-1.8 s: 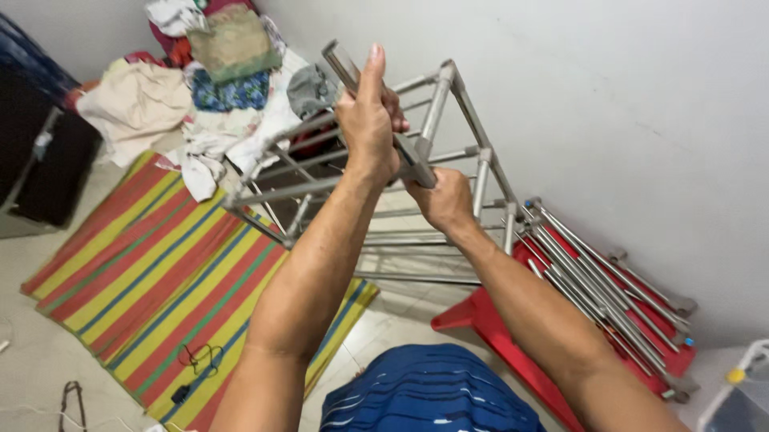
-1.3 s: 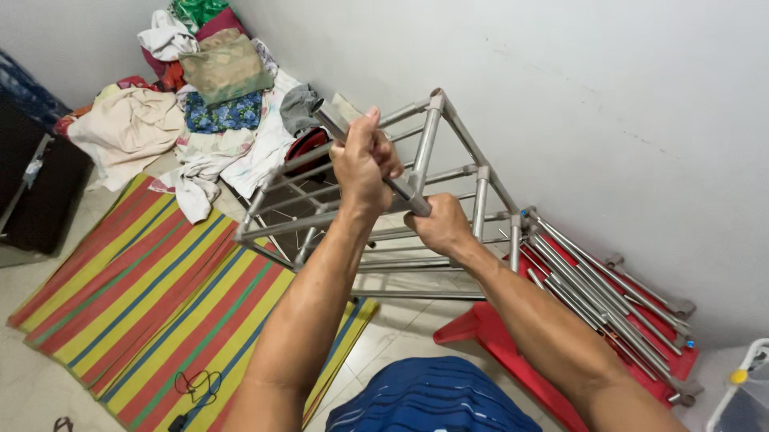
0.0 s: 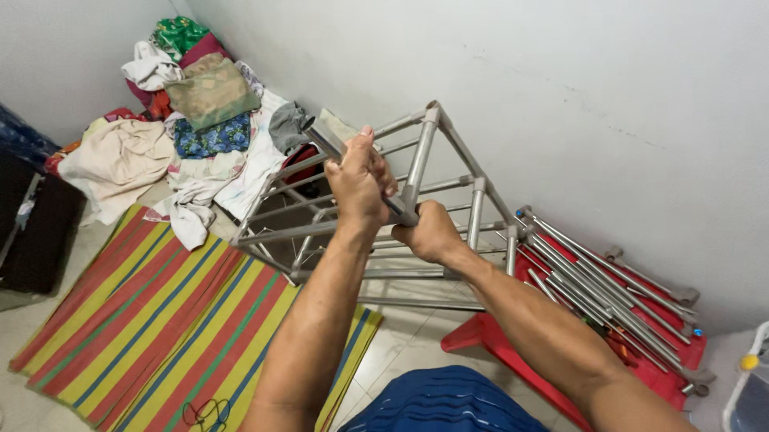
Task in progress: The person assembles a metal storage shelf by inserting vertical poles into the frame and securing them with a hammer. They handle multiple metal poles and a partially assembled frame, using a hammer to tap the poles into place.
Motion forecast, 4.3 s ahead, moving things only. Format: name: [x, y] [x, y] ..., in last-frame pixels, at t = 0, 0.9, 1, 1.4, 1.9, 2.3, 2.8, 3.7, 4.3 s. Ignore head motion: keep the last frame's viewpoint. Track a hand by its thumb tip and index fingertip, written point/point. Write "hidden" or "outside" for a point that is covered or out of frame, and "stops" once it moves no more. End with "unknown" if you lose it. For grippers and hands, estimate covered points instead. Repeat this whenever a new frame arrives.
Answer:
partially assembled metal shelf frame: [382, 216] [378, 219] [385, 214] [372, 233] [372, 223] [366, 244] [364, 238] [360, 225] [374, 223]
short steel pole: [357, 168] [354, 176] [356, 179] [355, 171] [361, 176] [353, 171] [365, 169] [372, 169] [415, 181]
left hand: [364, 130]/[365, 157] [340, 115]/[347, 153] [334, 119]/[349, 156] [350, 130]/[350, 174] [365, 134]/[366, 165] [353, 130]/[349, 170] [373, 125]/[372, 156] [382, 128]/[386, 160] [401, 195]/[395, 215]
right hand: [399, 231]/[408, 233] [399, 231]/[399, 229] [399, 233]/[398, 228] [400, 236]/[407, 235] [403, 237]/[411, 237] [400, 237]/[410, 237] [397, 237]/[404, 231] [409, 232]/[410, 217] [432, 238]/[434, 216]

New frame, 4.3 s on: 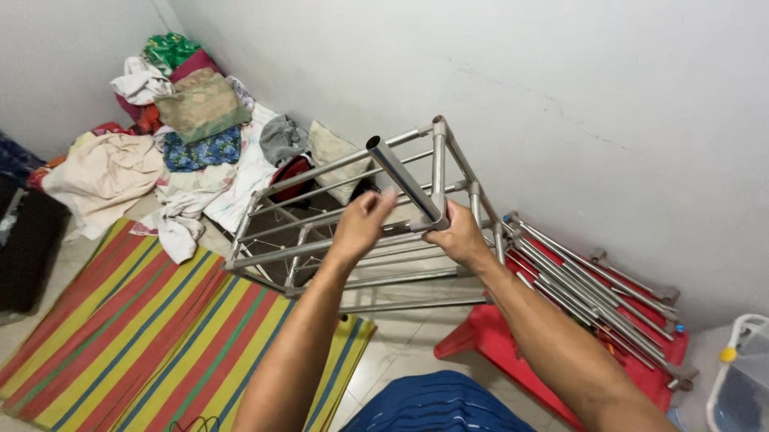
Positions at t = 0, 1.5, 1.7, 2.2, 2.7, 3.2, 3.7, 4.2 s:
partially assembled metal shelf frame: [367, 222] [343, 204] [350, 191] [361, 186] [377, 211] [379, 189] [384, 184] [389, 188]
short steel pole: [405, 180] [432, 200] [421, 232] [378, 272] [329, 188] [324, 203] [323, 206] [329, 214]
left hand: [392, 194]/[387, 214] [331, 191]/[343, 192] [329, 180]/[340, 184] [324, 175]/[334, 183] [314, 185]/[340, 195] [299, 202]/[337, 206] [350, 224]/[338, 216] [354, 230]/[339, 209]
right hand: [424, 235]/[425, 214] [416, 251]/[425, 236] [428, 287]/[420, 260] [452, 204]/[452, 203] [434, 205]/[433, 197] [436, 204]/[438, 193] [436, 209]/[439, 198] [437, 213]/[441, 203]

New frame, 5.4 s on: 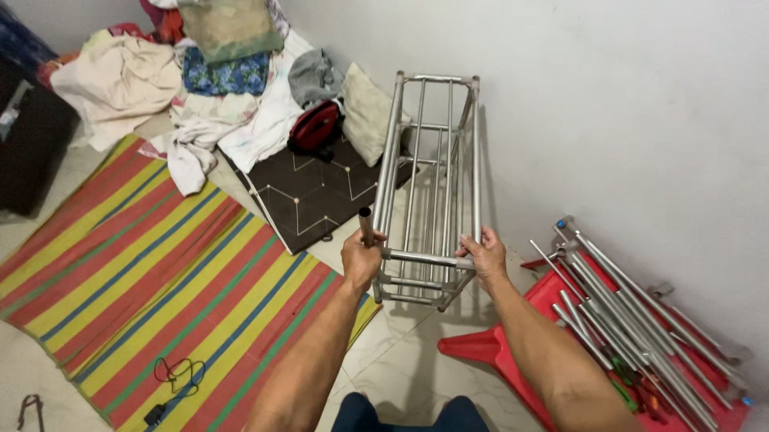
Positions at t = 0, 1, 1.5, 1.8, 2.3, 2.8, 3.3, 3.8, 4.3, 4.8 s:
partially assembled metal shelf frame: [429, 192] [428, 215] [427, 217] [425, 213] [424, 216] [430, 228] stops
short steel pole: [367, 228] [384, 255] [379, 275] [379, 274] [385, 269] [396, 294] stops
short steel pole: [572, 326] [572, 326] [572, 326] [572, 326] [572, 326] [572, 326] [572, 326] [572, 326] [572, 326] [572, 345]
left hand: [379, 242]/[382, 238] [389, 258]/[384, 253] [388, 268]/[377, 271] [387, 262]/[376, 260] [390, 263]/[384, 255] [492, 278]/[487, 255] [618, 384]/[621, 351] [651, 398]/[647, 377] [585, 350]/[586, 336] [568, 347]/[570, 331]
right hand: [464, 239]/[470, 230] [453, 261]/[460, 247] [451, 274]/[460, 258] [447, 277]/[455, 257] [449, 261]/[451, 233] [542, 310]/[567, 279] outside outside [622, 379]/[626, 371] [608, 369]/[606, 360]

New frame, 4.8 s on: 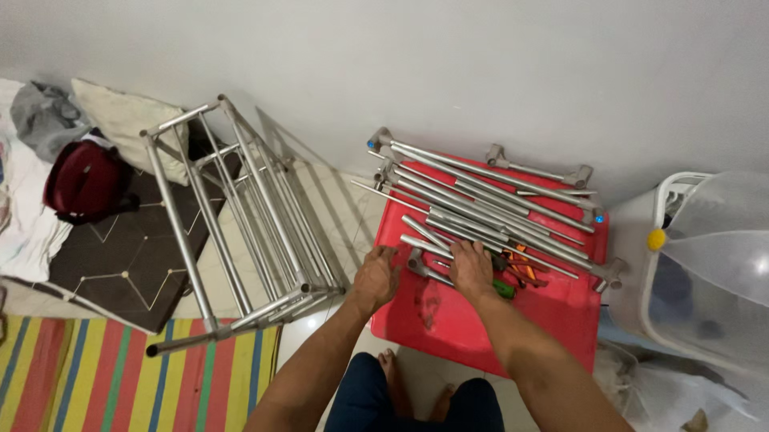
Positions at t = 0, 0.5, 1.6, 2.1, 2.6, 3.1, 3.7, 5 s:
partially assembled metal shelf frame: [240, 222] [240, 222] [240, 222] [240, 222] [240, 222] [240, 222] [221, 214] [218, 209]
short steel pole: [428, 247] [427, 233] [299, 245] [245, 256] [277, 253] [298, 262] [292, 263] [290, 258]
left hand: [397, 269]/[394, 248] [392, 264]/[385, 245] [203, 313]/[229, 293] [138, 323]/[175, 312] [244, 305]/[239, 276] [277, 299]/[278, 285] [281, 279]/[274, 259] [283, 273]/[282, 262]
right hand: [455, 259]/[452, 250] [454, 258]/[452, 243] [284, 330]/[280, 284] [159, 347]/[170, 308] [226, 275]/[235, 250] [271, 276]/[271, 257] [268, 281]/[264, 267] [265, 273]/[267, 259]

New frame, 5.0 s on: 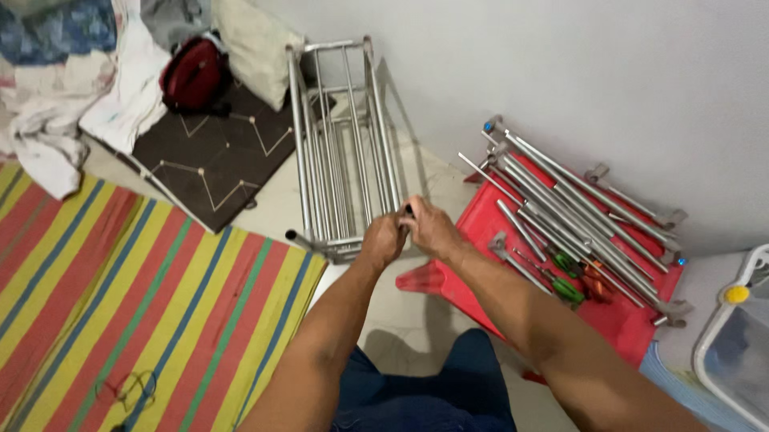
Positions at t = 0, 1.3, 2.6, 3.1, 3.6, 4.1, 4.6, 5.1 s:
short steel pole: [306, 242] [306, 242] [306, 242] [306, 242] [306, 242] [306, 242] [306, 242] [275, 232]
short steel pole: [405, 216] [395, 218] [394, 220] [390, 215] [386, 218] [381, 223] [390, 228] [380, 214]
left hand: [407, 227]/[407, 217] [403, 228]/[403, 226] [401, 227]/[400, 221] [403, 232]/[401, 221] [397, 231]/[392, 233] [393, 242]/[388, 244] [377, 246]/[376, 232] [372, 249]/[368, 247]
right hand: [401, 221]/[407, 209] [390, 221]/[403, 214] [393, 221]/[403, 214] [380, 204]/[398, 209] [376, 206]/[393, 203] [372, 219]/[379, 213] [380, 244]/[380, 220] [371, 218]/[370, 211]

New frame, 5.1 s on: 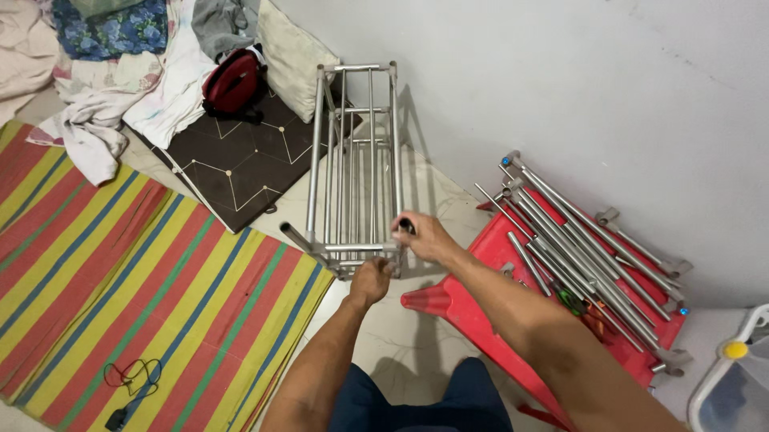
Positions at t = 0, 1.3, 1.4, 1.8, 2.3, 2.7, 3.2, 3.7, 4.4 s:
partially assembled metal shelf frame: [357, 170] [319, 223] [321, 221] [339, 232] [346, 223] [343, 216] [339, 228] stops
short steel pole: [299, 239] [266, 129] [268, 125] [286, 130] [303, 118] [303, 111] [282, 124] [289, 118] [288, 114]
short steel pole: [404, 233] [397, 180] [400, 172] [416, 166] [432, 163] [431, 158] [418, 153] [423, 151] [421, 146]
left hand: [389, 266]/[385, 263] [378, 232]/[364, 218] [381, 226]/[364, 211] [394, 214]/[388, 216] [406, 212]/[399, 215] [409, 208]/[404, 210] [402, 207]/[395, 204] [402, 206]/[394, 204] [404, 203]/[400, 204]
right hand: [394, 236]/[394, 230] [399, 189]/[404, 178] [406, 183]/[409, 172] [405, 162]/[410, 162] [417, 136]/[420, 165] [415, 134]/[422, 159] [397, 156]/[411, 172] [401, 143]/[408, 165] [401, 138]/[408, 152]

